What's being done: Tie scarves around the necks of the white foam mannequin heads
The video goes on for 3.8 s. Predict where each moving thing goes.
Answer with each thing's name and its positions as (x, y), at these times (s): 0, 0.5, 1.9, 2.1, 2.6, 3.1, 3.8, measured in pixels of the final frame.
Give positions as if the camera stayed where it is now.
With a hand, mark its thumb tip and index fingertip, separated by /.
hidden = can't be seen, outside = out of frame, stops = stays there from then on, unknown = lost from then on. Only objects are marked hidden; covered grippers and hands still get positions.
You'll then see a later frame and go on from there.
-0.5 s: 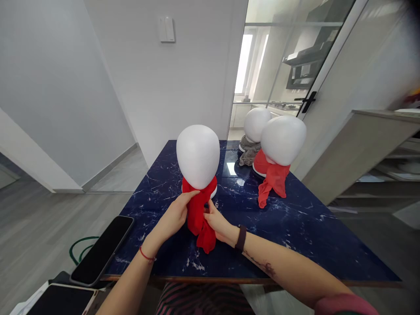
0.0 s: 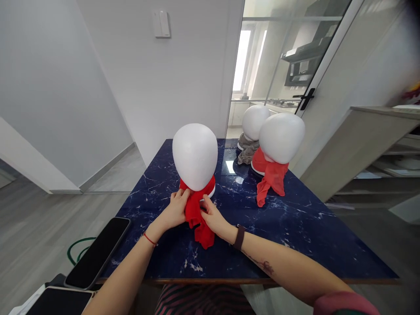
bright red scarf: (196, 207) (196, 201) (193, 192) (194, 194) (195, 203) (191, 211) (193, 214)
left hand: (194, 210)/(197, 196) (187, 202)/(180, 194) (160, 192)/(163, 192) (167, 191)/(167, 191) (194, 206)/(192, 219) (188, 196)/(183, 201) (200, 208)/(187, 201)
right hand: (195, 209)/(194, 200) (194, 213)/(195, 211) (210, 188)/(216, 187) (211, 187)/(217, 186) (198, 203)/(203, 199) (193, 226)/(191, 223) (204, 203)/(209, 172)

